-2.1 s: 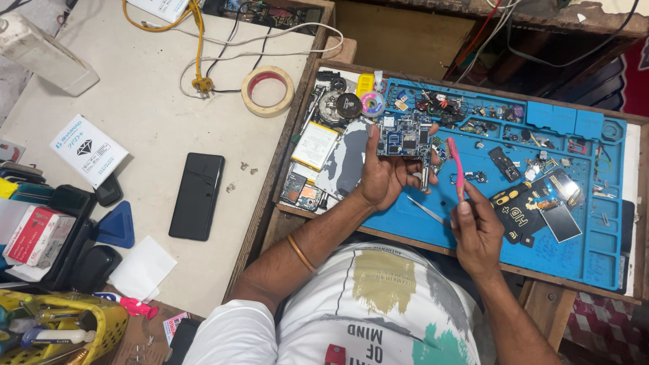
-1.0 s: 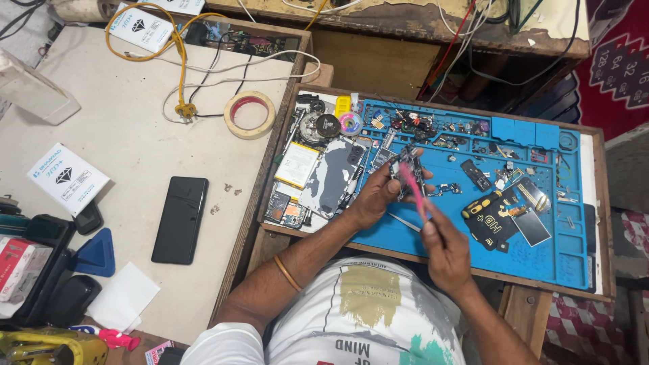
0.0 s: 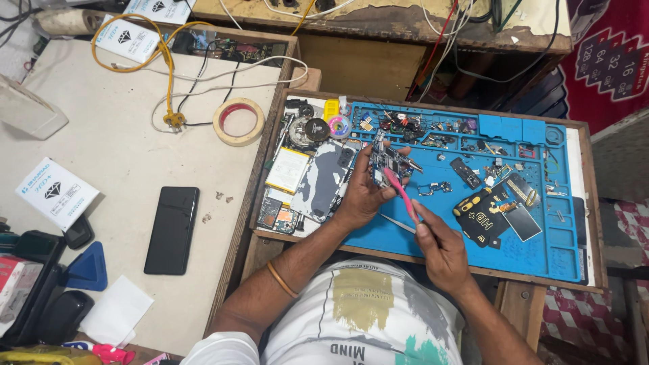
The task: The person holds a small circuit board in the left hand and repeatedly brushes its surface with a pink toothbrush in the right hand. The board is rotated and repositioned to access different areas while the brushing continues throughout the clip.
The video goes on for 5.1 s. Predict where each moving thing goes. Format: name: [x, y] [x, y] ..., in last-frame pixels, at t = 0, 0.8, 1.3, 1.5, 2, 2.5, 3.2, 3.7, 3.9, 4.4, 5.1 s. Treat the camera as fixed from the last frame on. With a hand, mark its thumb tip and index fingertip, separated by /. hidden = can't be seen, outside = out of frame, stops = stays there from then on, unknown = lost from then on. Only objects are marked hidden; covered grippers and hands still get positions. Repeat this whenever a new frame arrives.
pink toothbrush: [404, 196] [410, 187] [413, 179] [408, 183] [412, 184] [411, 183] [412, 186] [415, 185] [424, 179] [418, 181] [409, 188]
left hand: [396, 194]/[388, 142] [398, 199]/[394, 149] [376, 177]/[383, 143] [383, 177]/[376, 140] [401, 187]/[377, 140] [397, 187]/[381, 143] [400, 190]/[387, 144] [387, 189]/[401, 146] [391, 191]/[405, 148] [385, 187]/[403, 150] [368, 169]/[393, 141]
right hand: [423, 224]/[418, 198] [425, 221]/[421, 196] [422, 216]/[423, 190] [419, 221]/[417, 193] [422, 220]/[418, 192] [421, 218]/[418, 190] [422, 225]/[419, 196] [420, 219]/[422, 190] [426, 214]/[431, 185] [423, 216]/[422, 188] [417, 225]/[415, 195]

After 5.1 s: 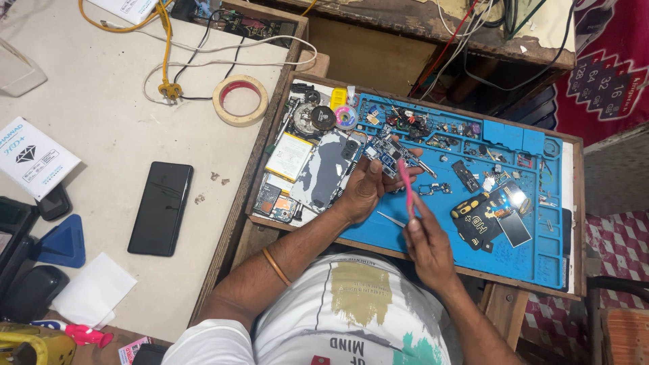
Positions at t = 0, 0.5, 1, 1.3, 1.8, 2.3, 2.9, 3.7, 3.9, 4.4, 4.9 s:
blue circuit board: [386, 154] [391, 157] [403, 162] [402, 163] [392, 160] [402, 174] [380, 154] [384, 156] [404, 179] [388, 157] [390, 165]
left hand: [373, 164]/[397, 139] [377, 170]/[397, 140] [390, 182]/[408, 140] [384, 178]/[411, 146] [370, 163]/[406, 144] [390, 188]/[412, 153] [371, 166]/[386, 133] [384, 171]/[394, 139] [405, 198]/[413, 152] [387, 173]/[391, 135] [390, 186]/[397, 142]

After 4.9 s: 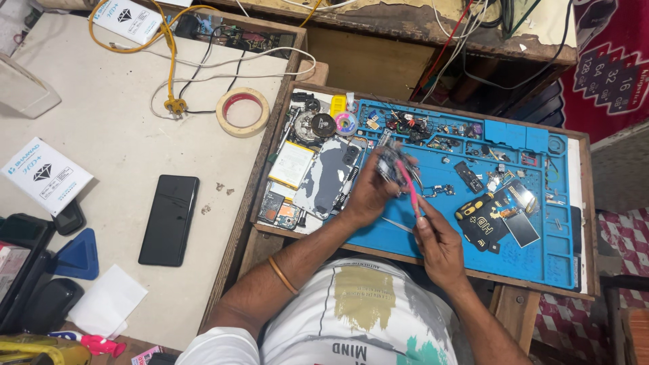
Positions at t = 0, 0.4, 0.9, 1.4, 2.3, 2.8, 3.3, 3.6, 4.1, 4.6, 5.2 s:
blue circuit board: [391, 167] [390, 167] [402, 182] [404, 181] [407, 178] [375, 153] [370, 139] [396, 166] [395, 176] [390, 177] [381, 165]
pink toothbrush: [411, 188] [410, 186] [418, 183] [421, 184] [426, 179] [405, 188] [403, 191] [428, 177] [410, 186] [409, 186] [401, 188]
left hand: [392, 188]/[398, 144] [390, 193]/[396, 144] [393, 201]/[409, 156] [402, 208]/[410, 158] [401, 205]/[413, 156] [369, 167]/[380, 135] [374, 153]/[388, 145] [401, 179]/[413, 159] [405, 206]/[403, 146] [394, 208]/[405, 153] [379, 184]/[392, 146]
right hand: [421, 222]/[417, 199] [420, 221]/[418, 198] [425, 219]/[424, 195] [426, 218]/[427, 194] [432, 214]/[433, 190] [416, 222]/[423, 192] [417, 225]/[417, 201] [435, 218]/[440, 191] [418, 224]/[418, 197] [413, 223]/[418, 197] [406, 228]/[411, 198]

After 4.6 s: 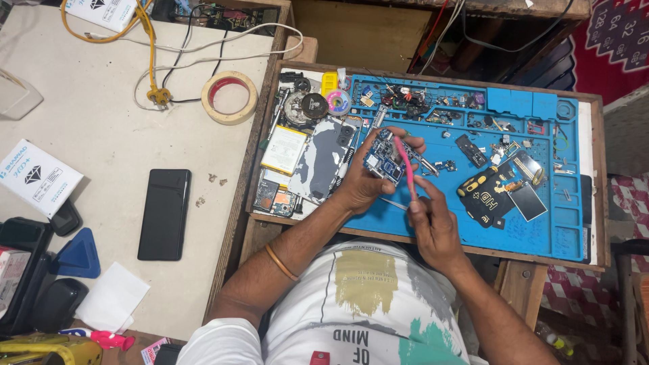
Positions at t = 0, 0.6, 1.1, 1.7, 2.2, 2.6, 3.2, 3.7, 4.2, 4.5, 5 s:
blue circuit board: [386, 158] [377, 146] [377, 146] [385, 150] [396, 165] [379, 149] [383, 151] [390, 153] [385, 145] [388, 149] [381, 152]
pink toothbrush: [408, 166] [399, 169] [396, 177] [397, 178] [409, 169] [404, 168] [410, 165] [411, 161] [394, 173] [396, 168] [407, 161]
left hand: [391, 192]/[402, 132] [375, 166]/[388, 125] [375, 169]/[388, 126] [391, 180]/[394, 128] [403, 199]/[408, 134] [382, 172]/[388, 123] [386, 176]/[389, 126] [394, 187]/[402, 129] [391, 173]/[392, 121] [392, 180]/[394, 124] [384, 180]/[391, 125]
right hand: [414, 205]/[418, 177] [406, 210]/[410, 178] [407, 211]/[405, 184] [414, 210]/[407, 183] [423, 203]/[420, 177] [417, 205]/[414, 178] [419, 203]/[417, 175] [420, 201]/[421, 171] [407, 209]/[403, 180] [410, 207]/[405, 177] [416, 200]/[416, 169]

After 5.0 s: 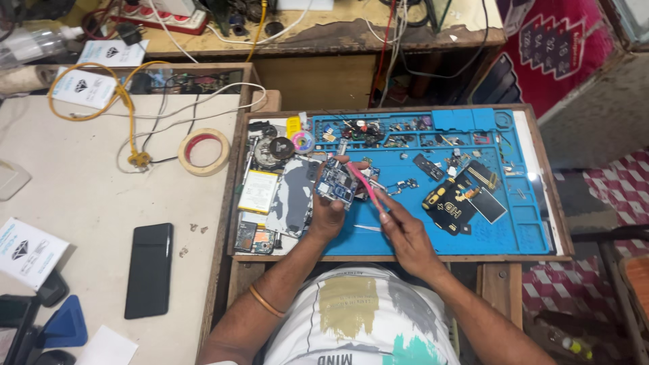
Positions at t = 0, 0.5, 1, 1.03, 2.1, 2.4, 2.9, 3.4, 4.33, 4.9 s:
blue circuit board: [338, 182] [348, 184] [364, 205] [364, 205] [350, 194] [343, 189] [340, 184] [334, 176] stops
pink toothbrush: [367, 187] [355, 204] [370, 190] [370, 190] [366, 193] [366, 192] [360, 197] [351, 206] [357, 201] [356, 203]
left hand: [341, 207]/[346, 158] [354, 214]/[350, 160] [374, 242]/[373, 173] [374, 241]/[373, 172] [362, 221]/[355, 158] [344, 217]/[351, 156] [337, 212]/[347, 155] [323, 201]/[339, 150] [317, 193]/[334, 149] [321, 191]/[333, 152]
right hand: [381, 221]/[377, 193] [375, 232]/[366, 206] [384, 224]/[380, 197] [384, 224]/[379, 197] [380, 226]/[375, 199] [379, 222]/[375, 196] [377, 226]/[372, 201] [374, 234]/[365, 210] stops

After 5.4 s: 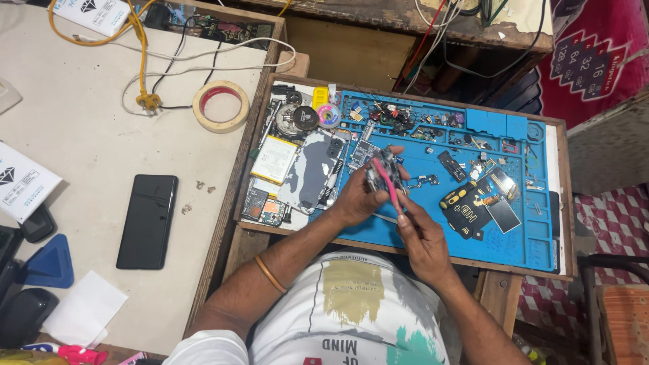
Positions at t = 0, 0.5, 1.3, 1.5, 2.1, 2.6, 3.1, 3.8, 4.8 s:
blue circuit board: [383, 172] [356, 155] [361, 158] [353, 153] [371, 162] [359, 154] [362, 144] [397, 133] [415, 159]
pink toothbrush: [388, 185] [382, 185] [394, 179] [394, 182] [402, 180] [420, 170] [412, 175] [430, 169] [432, 166]
left hand: [379, 196]/[396, 147] [331, 160]/[381, 136] [348, 166]/[373, 132] [338, 159]/[365, 128] [349, 166]/[383, 140] [352, 162]/[364, 124] [334, 146]/[382, 134] [366, 134]/[419, 118] [397, 176]/[439, 138]
right hand: [401, 220]/[398, 194] [397, 217]/[396, 193] [406, 211]/[405, 185] [410, 212]/[407, 188] [414, 210]/[412, 185] [432, 202]/[433, 177] [427, 206]/[425, 183] [437, 202]/[441, 178] [431, 203]/[439, 177]

